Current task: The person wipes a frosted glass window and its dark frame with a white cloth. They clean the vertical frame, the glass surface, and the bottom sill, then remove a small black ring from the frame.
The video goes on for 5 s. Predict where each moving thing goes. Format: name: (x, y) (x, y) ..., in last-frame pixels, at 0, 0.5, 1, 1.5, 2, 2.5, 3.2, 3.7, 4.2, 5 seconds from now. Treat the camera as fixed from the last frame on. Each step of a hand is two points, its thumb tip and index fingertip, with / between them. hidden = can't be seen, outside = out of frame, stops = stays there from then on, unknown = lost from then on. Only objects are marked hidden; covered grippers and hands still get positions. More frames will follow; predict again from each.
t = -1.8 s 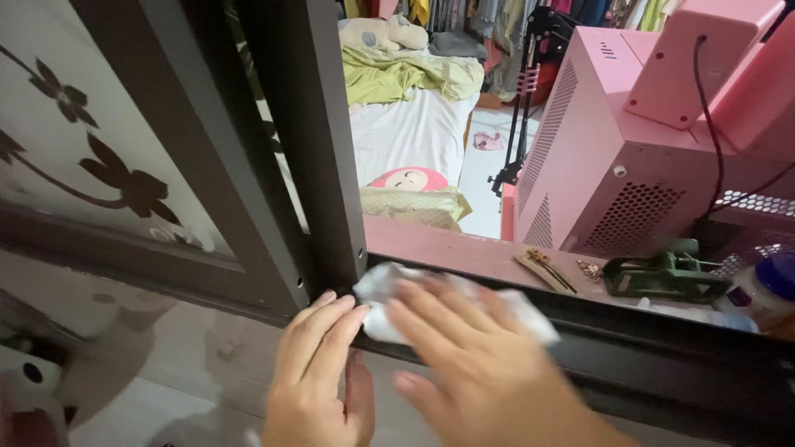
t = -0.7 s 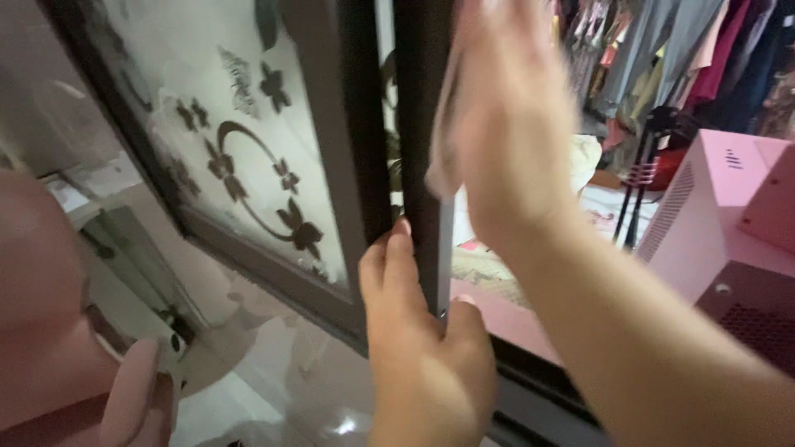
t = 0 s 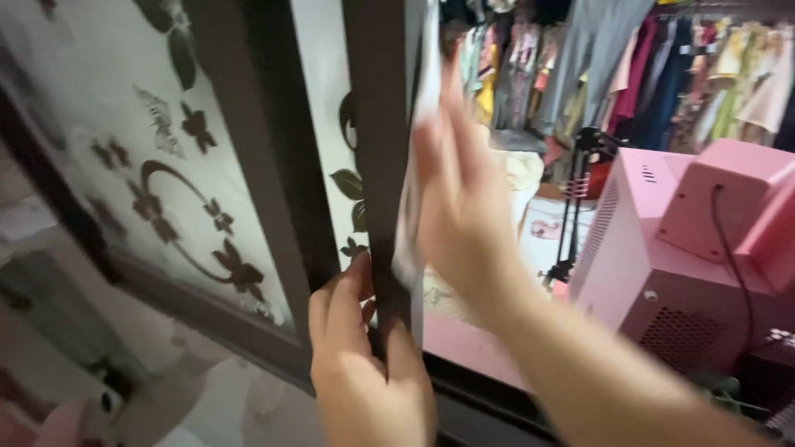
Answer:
white cloth: (420, 161) (392, 91) (418, 262) (416, 265) (392, 150) (405, 278) (438, 164) hidden hidden hidden
frosted floral sliding window panel: (366, 149) (357, 167) stops
left hand: (384, 321)/(366, 256) (371, 353)/(368, 263) (349, 363)/(345, 270) (324, 351)/(355, 280) (315, 332)/(333, 274) (425, 171)/(328, 134) (356, 141)/(341, 156) (298, 202)/(346, 165) (311, 233)/(353, 193) (313, 229)/(348, 170)
right hand: (424, 122)/(444, 61) (349, 13)/outside (387, 226)/(393, 222) (374, 239)/(388, 243) (330, 98)/(378, 104) (365, 260)/(396, 204) (464, 113)/(421, 161) (297, 69)/(298, 14) unknown

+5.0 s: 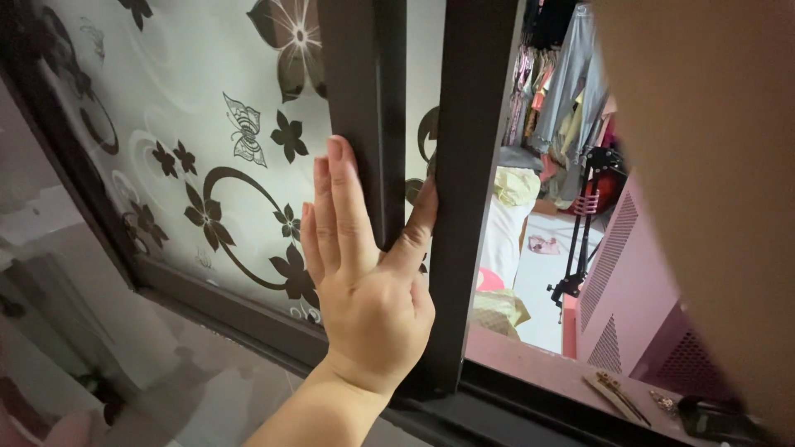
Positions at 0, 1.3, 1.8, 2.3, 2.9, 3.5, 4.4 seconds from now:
white cloth: hidden (469, 310) (538, 83) (490, 186) (456, 279) (431, 321) (449, 168)
frosted floral sliding window panel: (230, 149) (241, 138) (218, 123) (200, 124) stops
left hand: (394, 234)/(434, 179) (442, 231)/(401, 147) (411, 250)/(413, 169) (399, 273)/(400, 178) (394, 274)/(401, 179) (402, 274)/(404, 185) (404, 307)/(394, 248)
right hand: outside (467, 293)/(427, 287) (507, 38)/outside (555, 32)/(542, 88) (543, 139)/(515, 120) (525, 180)/(524, 142) (547, 9)/(482, 101)

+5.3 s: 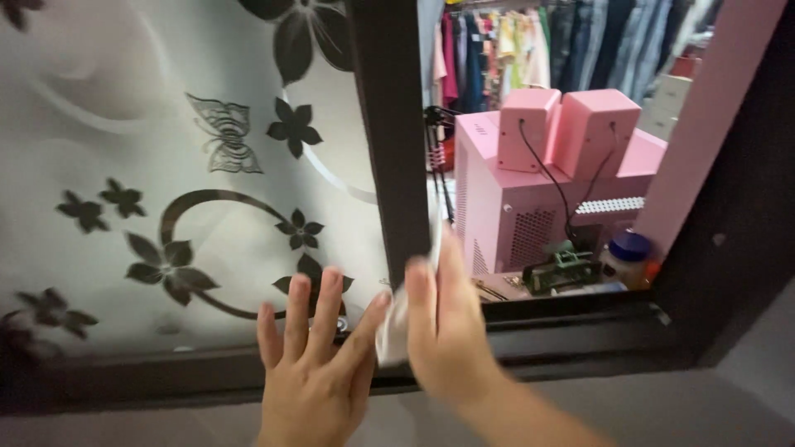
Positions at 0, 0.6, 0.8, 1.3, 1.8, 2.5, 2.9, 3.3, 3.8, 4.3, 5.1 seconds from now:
white cloth: (407, 304) (408, 286) (501, 212) (527, 196) (470, 117) (452, 72) (408, 277) (521, 118) (411, 284) (371, 136) (373, 224)
left hand: (374, 343)/(384, 296) (384, 348)/(381, 304) (381, 353)/(384, 306) (389, 349)/(388, 308) (391, 351)/(388, 307) (386, 354)/(382, 306) (387, 355)/(380, 309) (384, 356)/(383, 309) (383, 353)/(380, 307) (385, 354)/(383, 308) (386, 360)/(379, 317)
right hand: (420, 265)/(414, 218) (442, 231)/(432, 271) (529, 190)/(516, 212) (523, 166)/(527, 182) (480, 72)/(458, 82) (482, 190)/(438, 93) (401, 309)/(382, 277) outside (386, 266)/(401, 236) (404, 68)/(395, 45) (385, 190)/(385, 161)

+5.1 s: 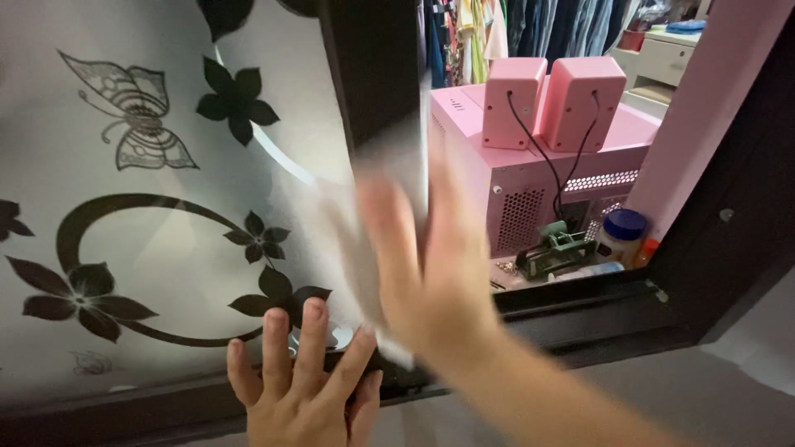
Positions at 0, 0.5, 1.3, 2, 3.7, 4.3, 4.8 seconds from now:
white cloth: (366, 223) (387, 206) (371, 182) (376, 211) hidden hidden (382, 212)
right hand: (385, 180)/(374, 141) (426, 139)/(366, 159) (395, 103)/(371, 166) (400, 168)/(388, 180) unknown

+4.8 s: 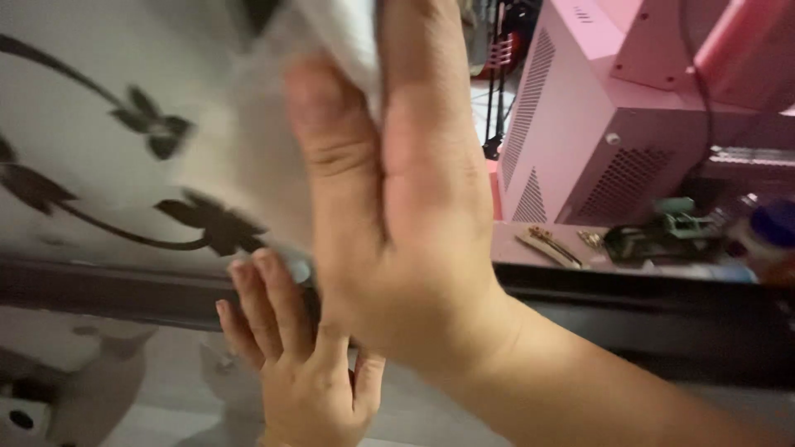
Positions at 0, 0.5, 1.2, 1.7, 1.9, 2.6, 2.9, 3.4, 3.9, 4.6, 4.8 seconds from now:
white cloth: (273, 137) (326, 205) (320, 200) outside (359, 235) (313, 207) outside (175, 29) (321, 300) (354, 231) (310, 45)
left hand: (377, 342)/(337, 275) (350, 347)/(345, 291) (332, 351)/(344, 301) (326, 347)/(339, 297) (328, 345)/(336, 296) (334, 338)/(343, 291) (330, 339)/(343, 295) stops
right hand: (386, 79)/(408, 32) (333, 197)/(439, 103) (259, 169)/(386, 86) outside (297, 214)/(396, 164) (344, 136)/(328, 153) unknown

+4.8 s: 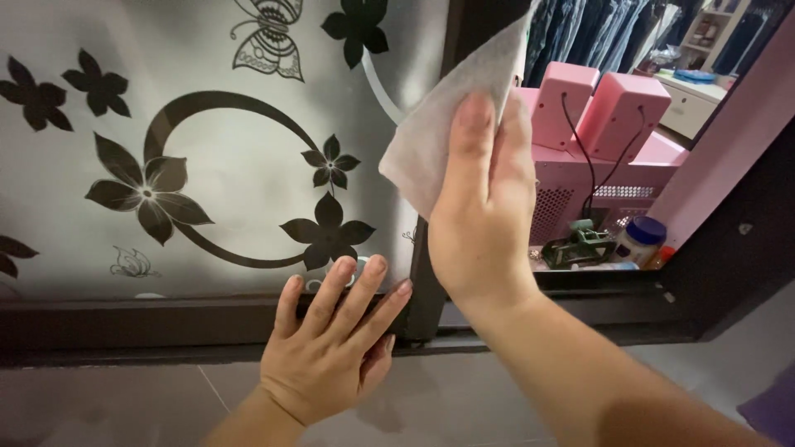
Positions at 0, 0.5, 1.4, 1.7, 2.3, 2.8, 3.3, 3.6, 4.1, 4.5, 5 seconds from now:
white cloth: (447, 124) (423, 281) (442, 174) (449, 282) (499, 265) (603, 268) (578, 269) (583, 270) (542, 276) (474, 292) (489, 285)
right hand: (482, 113)/(486, 84) (441, 248)/(430, 230) (472, 142)/(452, 147) (466, 269)/(449, 262) (493, 305)/(485, 298) (616, 295)/(627, 288) (590, 298)/(598, 287) (580, 307)/(593, 291) (545, 305)/(558, 300) (469, 322)/(452, 307) (498, 312)/(480, 302)

